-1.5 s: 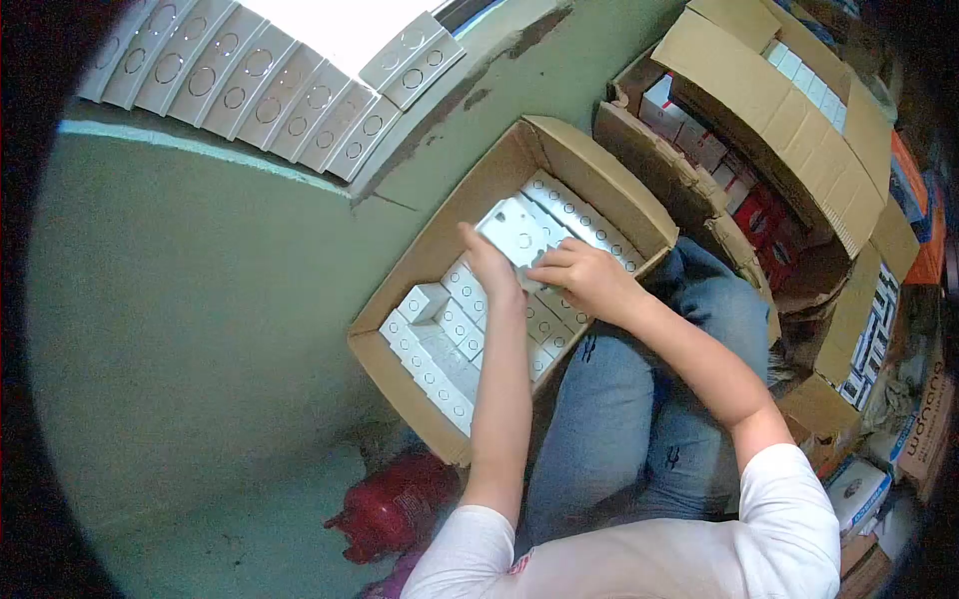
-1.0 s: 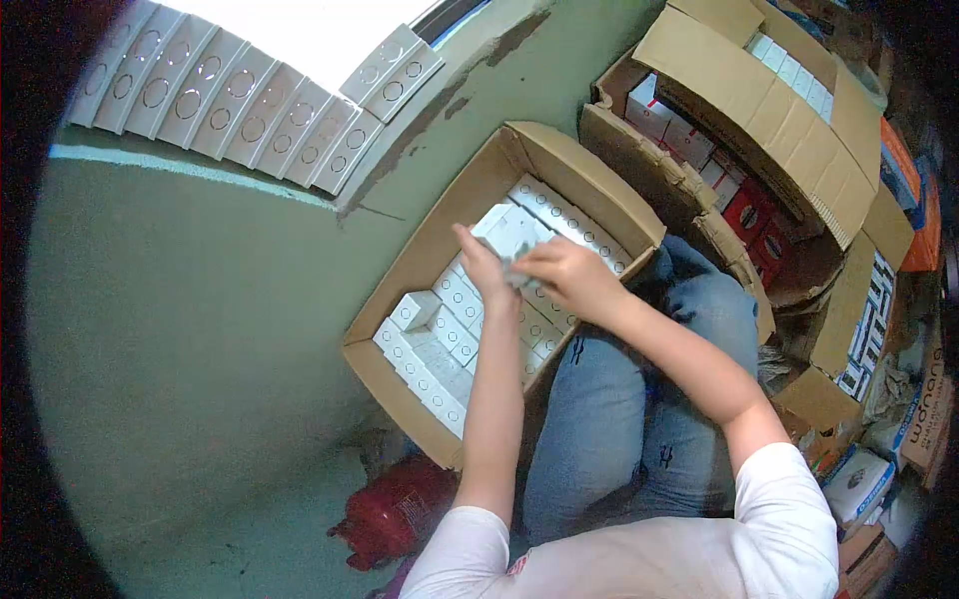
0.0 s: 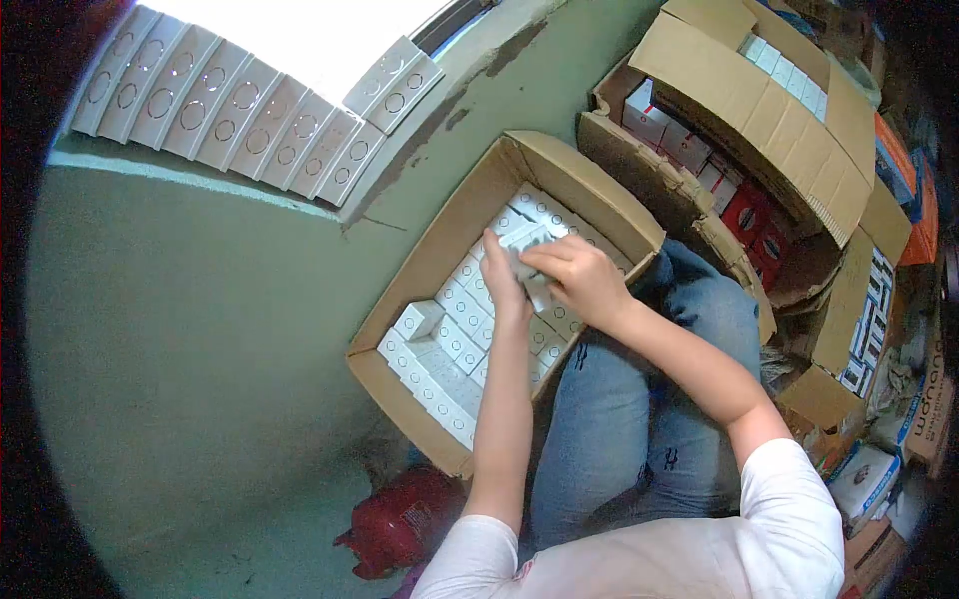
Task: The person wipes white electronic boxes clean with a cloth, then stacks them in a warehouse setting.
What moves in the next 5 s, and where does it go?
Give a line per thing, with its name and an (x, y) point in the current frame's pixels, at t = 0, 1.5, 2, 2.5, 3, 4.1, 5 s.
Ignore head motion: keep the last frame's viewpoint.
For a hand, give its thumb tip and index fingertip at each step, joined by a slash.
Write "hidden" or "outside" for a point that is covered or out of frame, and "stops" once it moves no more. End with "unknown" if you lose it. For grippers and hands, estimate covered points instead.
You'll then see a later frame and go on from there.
white plastic electrical box: (530, 255) (497, 249) (494, 248) (520, 252) (527, 258) (532, 243) (501, 221)
gray-green cloth: (530, 262) (524, 277) (530, 263) (539, 245) (542, 242) (581, 263) (564, 204)
left hand: (479, 234)/(511, 233) (441, 251)/(467, 227) (444, 248)/(470, 222) (469, 232)/(500, 217) (488, 226)/(517, 236) (559, 245)/(540, 261) (509, 220)/(446, 210)
right hand: (547, 279)/(528, 259) (544, 294)/(525, 266) (548, 277)/(528, 249) (557, 256)/(539, 223) (559, 259)/(536, 232) (565, 208)/(548, 227) (563, 222)/(562, 189)

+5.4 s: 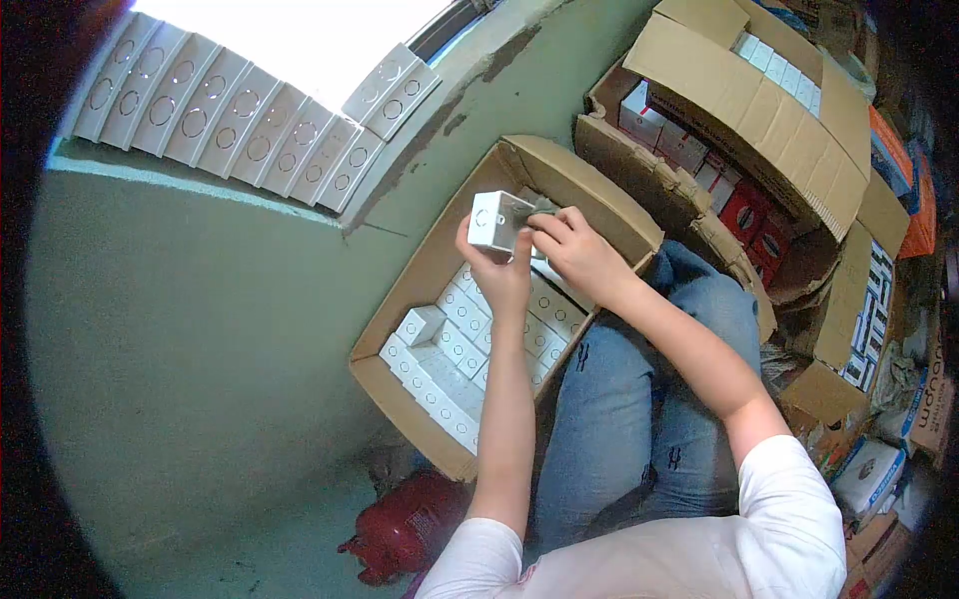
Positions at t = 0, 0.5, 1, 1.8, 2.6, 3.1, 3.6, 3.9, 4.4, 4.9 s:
white plastic electrical box: (506, 225) (527, 229) (525, 228) (538, 229) (534, 235) (481, 314) (527, 337) (508, 337) (506, 335) (512, 330)
gray-green cloth: (536, 220) (552, 238) (553, 247) (564, 255) (558, 259) (538, 303) (542, 329) (522, 369) (519, 366) (529, 340)
left hand: (528, 230)/(469, 214) (549, 236)/(496, 215) (545, 234)/(495, 217) (539, 229)/(505, 213) (534, 228)/(507, 215) (458, 329)/(468, 296) (498, 349)/(515, 321) (479, 346)/(508, 333) (471, 342)/(505, 330) (488, 338)/(518, 323)
right hand: (549, 259)/(539, 239) (559, 269)/(545, 258) (557, 252)/(545, 235) (579, 265)/(545, 240) (571, 265)/(546, 235) (541, 314)/(534, 277) (555, 346)/(538, 343) (542, 379)/(520, 377) (542, 377)/(515, 372) (551, 348)/(528, 337)

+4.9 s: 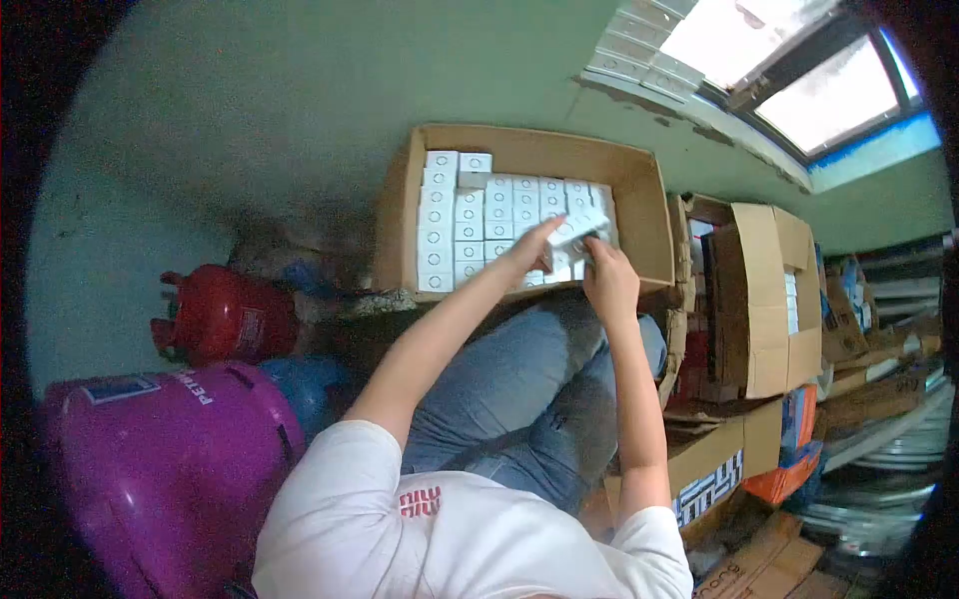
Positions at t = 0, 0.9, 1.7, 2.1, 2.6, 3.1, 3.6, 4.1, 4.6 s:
white plastic electrical box: (577, 232) (569, 221) (594, 235) (597, 223) (585, 235) (587, 223) (593, 238) (596, 244) (596, 254)
gray-green cloth: (589, 246) (578, 250) (613, 256) (608, 239) (574, 254) (593, 240) (592, 250) (595, 245) (599, 252)
left hand: (564, 219)/(579, 234) (551, 209)/(557, 196) (581, 235)/(585, 209) (582, 256)/(581, 205) (562, 251)/(557, 210) (574, 246)/(559, 203) (572, 249)/(571, 212) (576, 262)/(573, 219) (572, 257)/(573, 230)
right hand: (595, 264)/(592, 243) (569, 238)/(568, 232) (624, 224)/(616, 230) (596, 233)/(602, 232) (569, 260)/(567, 248) (590, 256)/(593, 251) (592, 262)/(596, 250) (587, 234)/(588, 234) (593, 247)/(601, 242)

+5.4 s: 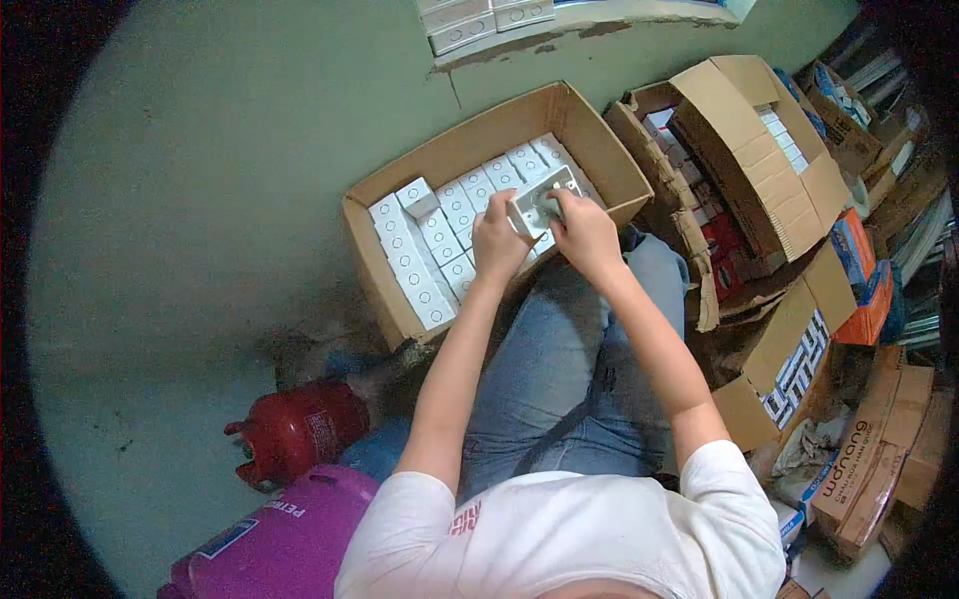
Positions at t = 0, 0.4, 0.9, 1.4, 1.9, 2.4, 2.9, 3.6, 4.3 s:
white plastic electrical box: (545, 204) (551, 207) (554, 85) outside outside hidden hidden outside outside
gray-green cloth: (551, 207) (547, 223) (749, 315) (804, 399) (787, 327) (779, 360) (752, 435) (701, 572) (792, 561)
white plastic electrical box: (418, 198) (418, 198) (418, 198) (418, 198) (418, 198) (418, 198) (414, 209) (515, 211) (515, 214)
left hand: (541, 224)/(509, 194) (544, 232)/(516, 199) (551, 114)/(496, 75) outside outside (492, 136)/(501, 128) (426, 205)/(424, 190) (524, 243)/(496, 221) (526, 240)/(494, 218)
right hand: (555, 217)/(556, 190) (547, 232)/(537, 211) (730, 338)/(754, 286) (837, 396)/(814, 383) (803, 321)/(787, 328) (816, 365)/(817, 359) (794, 476)/(845, 519) (749, 595)/(727, 595) outside

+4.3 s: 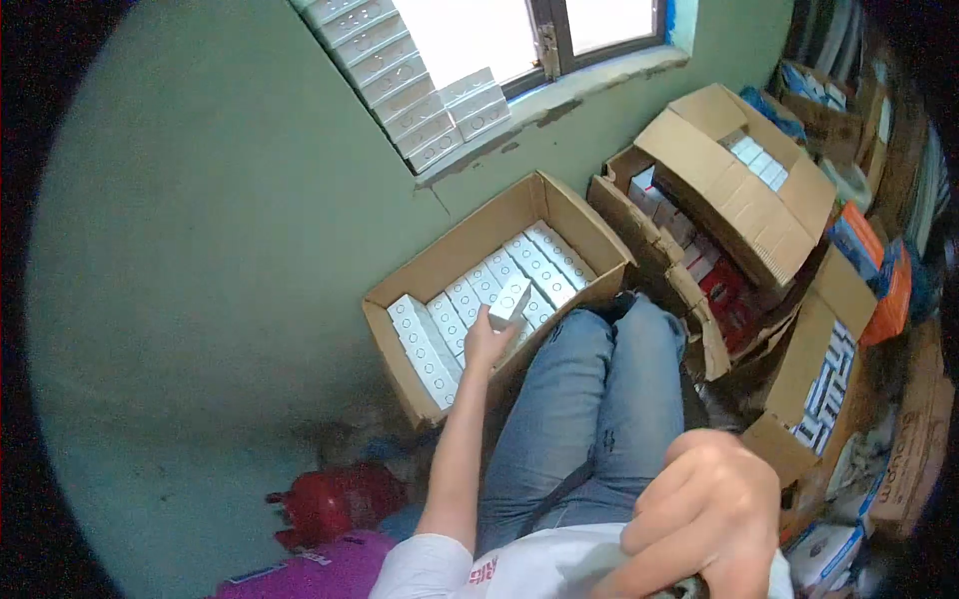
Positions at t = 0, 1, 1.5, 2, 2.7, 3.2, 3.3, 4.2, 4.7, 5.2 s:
gray-green cloth: (674, 590) (639, 469) (622, 421) (573, 379) (525, 295) (491, 301) (509, 273) (525, 272) (552, 299) (505, 308)
white plastic electrical box: (509, 302) (511, 302) (505, 295) (505, 293) (514, 297) (504, 284) (506, 294) (514, 289) (514, 288) (515, 310)
left hand: (518, 325)/(490, 309) (517, 325)/(492, 308) (515, 320)/(489, 305) (510, 317)/(489, 306) (511, 313)/(493, 301) (506, 310)/(482, 299) (514, 311)/(491, 300) (521, 311)/(496, 299) (525, 313)/(503, 297) (526, 324)/(517, 302)
right hand: outside outside (653, 367)/(560, 277) (571, 318)/(533, 297) (514, 301)/(522, 283) (515, 328)/(486, 310) (532, 304)/(503, 281) (541, 291)/(522, 260) (539, 273)/(533, 256) (533, 315)/(511, 290)

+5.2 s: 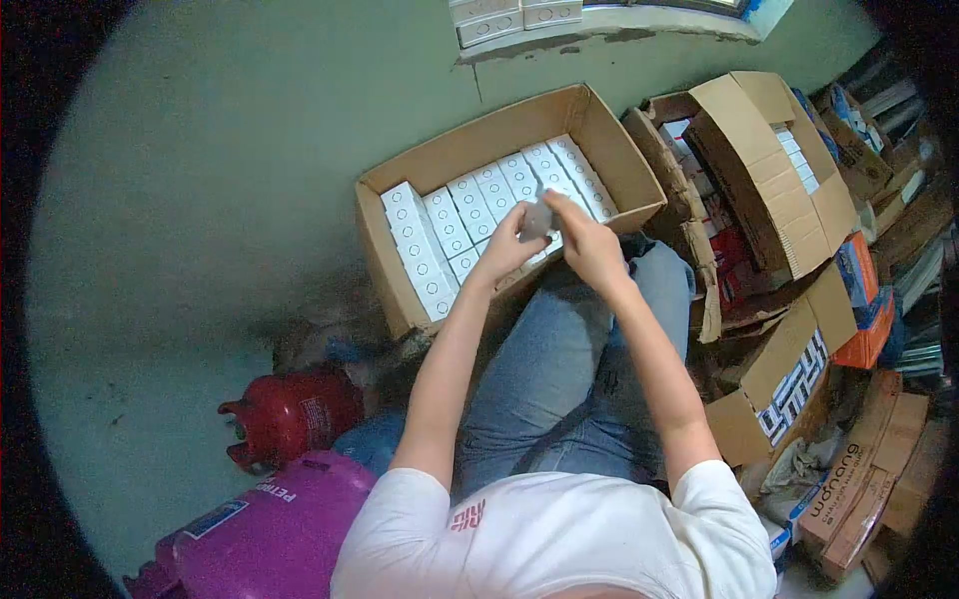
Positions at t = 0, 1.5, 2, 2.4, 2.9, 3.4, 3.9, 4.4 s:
gray-green cloth: (538, 217) (532, 211) (555, 213) (533, 213) (505, 219) (538, 195) (548, 180) (600, 168)
white plastic electrical box: (539, 222) (530, 216) (536, 216) (536, 201) (527, 198) (522, 211) (524, 201) (582, 163)
left hand: (553, 240)/(545, 213) (542, 231)/(527, 208) (540, 221)/(523, 208) (520, 210)/(531, 206) (480, 200)/(509, 208) (481, 204)/(507, 210) (492, 200)/(510, 204) (569, 162)/(580, 148)
right hand: (567, 232)/(550, 198) (558, 237)/(540, 199) (561, 218)/(557, 194) (556, 234)/(540, 200) (536, 245)/(515, 210) (556, 228)/(542, 183) (562, 207)/(551, 164) (601, 168)/(588, 136)

